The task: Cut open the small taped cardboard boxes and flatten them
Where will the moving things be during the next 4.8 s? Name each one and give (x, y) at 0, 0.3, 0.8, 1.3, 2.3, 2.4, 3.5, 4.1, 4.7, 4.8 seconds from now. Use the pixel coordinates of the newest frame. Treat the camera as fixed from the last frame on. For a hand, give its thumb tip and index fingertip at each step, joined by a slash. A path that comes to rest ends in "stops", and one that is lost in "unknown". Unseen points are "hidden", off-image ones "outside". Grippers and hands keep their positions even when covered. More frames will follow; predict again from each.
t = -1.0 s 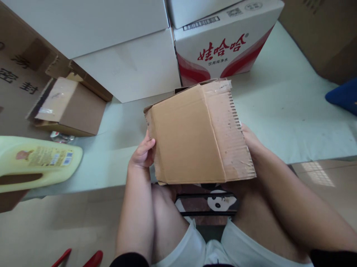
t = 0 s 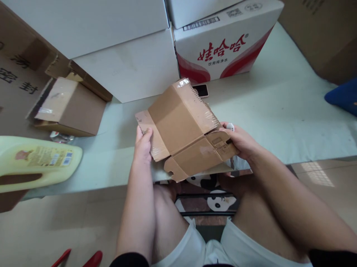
right hand: (216, 128)/(216, 131) (218, 125)/(215, 131) (213, 133)/(215, 130) stops

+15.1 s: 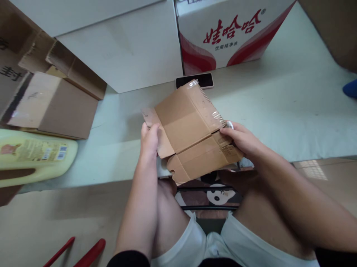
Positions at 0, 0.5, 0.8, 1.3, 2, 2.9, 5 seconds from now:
cardboard box with tabbed flaps: (191, 133) (191, 133) (191, 133) (192, 121) (192, 117) (177, 107) (178, 117)
white-handled scissors: (230, 126) (231, 126) (231, 126) (238, 126) (239, 141) (232, 145) (238, 147)
left hand: (158, 124)/(155, 123) (158, 124)/(155, 122) (158, 123)/(155, 123) (150, 120)/(157, 122) (160, 123)/(158, 127) (152, 119)/(150, 127) unknown
right hand: (218, 131)/(218, 131) (218, 131)/(219, 132) (218, 131)/(218, 131) (223, 125)/(225, 125) (227, 119)/(227, 119) (212, 136)/(211, 127) (220, 127)/(225, 128)

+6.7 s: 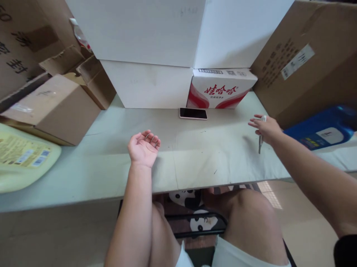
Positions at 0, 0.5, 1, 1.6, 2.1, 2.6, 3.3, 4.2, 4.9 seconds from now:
white-handled scissors: (261, 134) (251, 148) (246, 149) (245, 150) (212, 141) (196, 139) (165, 135) (217, 158) (206, 165)
taped oblong cardboard box: (53, 110) (53, 110) (53, 110) (53, 110) (53, 110) (53, 110) (139, 126) (182, 143) (178, 125)
left hand: (141, 134)/(147, 133) (136, 137)/(141, 136) (135, 138)/(138, 138) (135, 138)/(138, 138) (112, 144)/(115, 145) (89, 147)/(93, 145) (60, 164)/(67, 163) (153, 135)/(156, 131) (148, 132)/(154, 137)
right hand: (250, 121)/(254, 118) (239, 135)/(240, 132) (235, 138)/(235, 134) (235, 138)/(235, 135) (196, 130)/(196, 128) (44, 146)/(18, 134) (151, 131)/(152, 122) (209, 145)/(208, 134) (201, 155)/(193, 140)

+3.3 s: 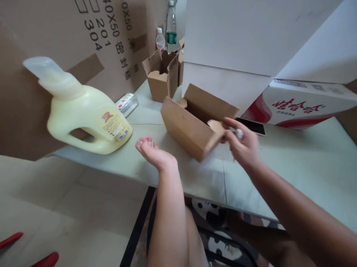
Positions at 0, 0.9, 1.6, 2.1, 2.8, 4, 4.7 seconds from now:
white-handled scissors: (237, 139) (295, 183) (289, 188) (312, 181) (339, 192) (341, 210) (322, 169)
taped oblong cardboard box: (198, 122) (245, 151) (246, 131) (233, 144) (243, 145) (241, 146) (221, 139)
left hand: (143, 140)/(147, 140) (221, 135)/(225, 132) (214, 131)/(215, 138) (220, 152)/(214, 154) (240, 143)/(240, 137) (237, 142)/(237, 137) (209, 133)/(211, 130)
right hand: (224, 131)/(222, 122) (288, 165)/(283, 151) (284, 174)/(269, 152) (311, 169)/(298, 160) outside/(320, 189) outside/(336, 216) (311, 178)/(301, 175)

